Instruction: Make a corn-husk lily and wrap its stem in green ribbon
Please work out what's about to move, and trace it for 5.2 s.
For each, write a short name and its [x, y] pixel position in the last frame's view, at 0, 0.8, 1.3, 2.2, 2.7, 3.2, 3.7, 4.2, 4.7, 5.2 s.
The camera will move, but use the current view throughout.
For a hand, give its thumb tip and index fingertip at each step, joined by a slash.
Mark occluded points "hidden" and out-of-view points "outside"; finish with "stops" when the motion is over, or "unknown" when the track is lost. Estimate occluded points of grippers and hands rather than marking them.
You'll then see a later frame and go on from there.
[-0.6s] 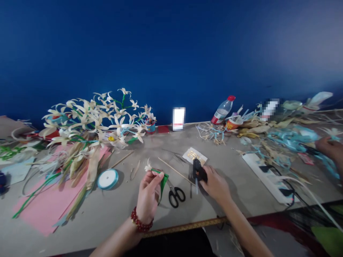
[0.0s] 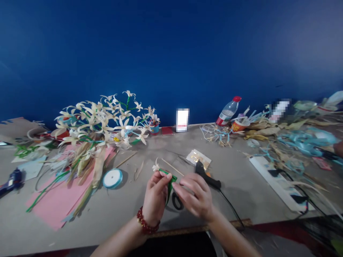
corn-husk lily with green ribbon stem: [164, 173] [163, 179] [166, 184] [165, 184] [164, 183] [164, 183] [163, 181] [159, 182] stops
left hand: [171, 174]/[167, 177] [172, 181]/[170, 180] [173, 188]/[171, 188] [171, 193]/[169, 191] [171, 191]/[169, 189] [171, 191]/[170, 187] [170, 190]/[167, 187] [166, 189]/[163, 187] [165, 193]/[162, 191] [168, 191]/[165, 190]
right hand: [180, 189]/[172, 187] [179, 192]/[173, 194] [181, 185]/[181, 186] [175, 185]/[180, 186] [174, 185]/[179, 186] [174, 183]/[178, 185] [173, 183]/[177, 185] [168, 183]/[173, 185] [168, 185]/[173, 189] [170, 184]/[175, 188]

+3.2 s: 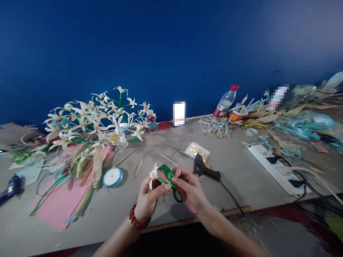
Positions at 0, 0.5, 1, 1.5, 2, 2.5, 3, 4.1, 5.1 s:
corn-husk lily with green ribbon stem: [162, 178] [161, 177] [158, 178] [157, 180] [158, 179] [157, 180] [155, 178] [157, 178] [154, 178]
left hand: [170, 186]/[168, 182] [169, 185]/[166, 183] [164, 185]/[162, 183] [164, 189]/[161, 187] [166, 187]/[163, 186] [164, 188]/[162, 187] [162, 186]/[160, 185] [163, 185]/[161, 185] [160, 184]/[157, 184]

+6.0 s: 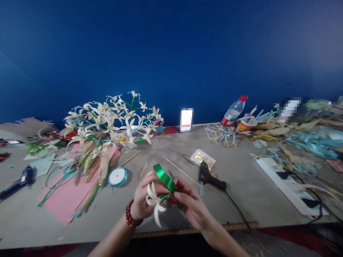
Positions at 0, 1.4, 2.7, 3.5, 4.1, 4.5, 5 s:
corn-husk lily with green ribbon stem: [162, 194] [168, 217] [166, 222] [165, 203] [168, 199] [164, 195] [156, 186]
left hand: [166, 194]/[171, 192] [159, 208]/[165, 203] [164, 217]/[164, 210] [168, 190]/[164, 191] [170, 190]/[164, 192] [162, 189]/[160, 190] [149, 178]/[149, 179]
right hand: [175, 194]/[174, 190] [171, 186]/[170, 189] [171, 201]/[162, 184] [172, 186]/[167, 170] [171, 180]/[168, 165] [185, 185]/[188, 181] [191, 187]/[189, 182]

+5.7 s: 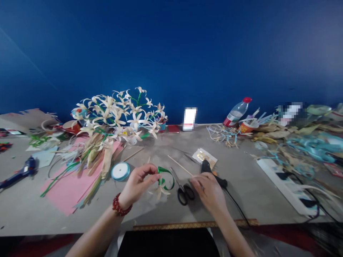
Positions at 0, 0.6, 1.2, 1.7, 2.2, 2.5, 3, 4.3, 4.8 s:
corn-husk lily with green ribbon stem: [163, 182] [164, 181] [168, 182] [166, 192] [174, 176] [173, 172] [171, 172] [165, 173] [165, 173]
black-handled scissors: [183, 191] [188, 188] [190, 176] [179, 175] [189, 168] [184, 166] [182, 166] [187, 201] [187, 200]
left hand: [159, 175]/[157, 177] [160, 175]/[160, 175] [168, 180]/[171, 180] [171, 177]/[172, 181] [156, 155]/[165, 147] [173, 179]/[172, 173] [168, 174]/[169, 174] [167, 170]/[162, 172] [168, 171]/[163, 172]
right hand: [193, 181]/[193, 184] [187, 191]/[190, 191] [180, 181]/[183, 173] [181, 181]/[181, 177] [181, 178]/[187, 170] [177, 176]/[183, 168] [175, 174]/[179, 170] [186, 207]/[191, 207] [187, 207]/[194, 209]

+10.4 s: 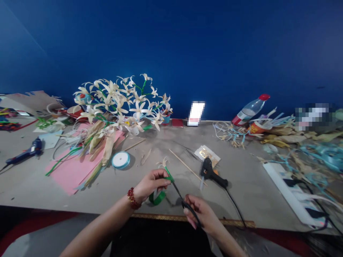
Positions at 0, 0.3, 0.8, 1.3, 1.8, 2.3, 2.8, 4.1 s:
left hand: [172, 182]/[167, 182] [171, 182]/[166, 182] [170, 181]/[165, 180] [170, 181]/[166, 180] [171, 181]/[166, 180] [173, 186]/[166, 184] [173, 186]/[168, 185] [173, 189]/[169, 186]

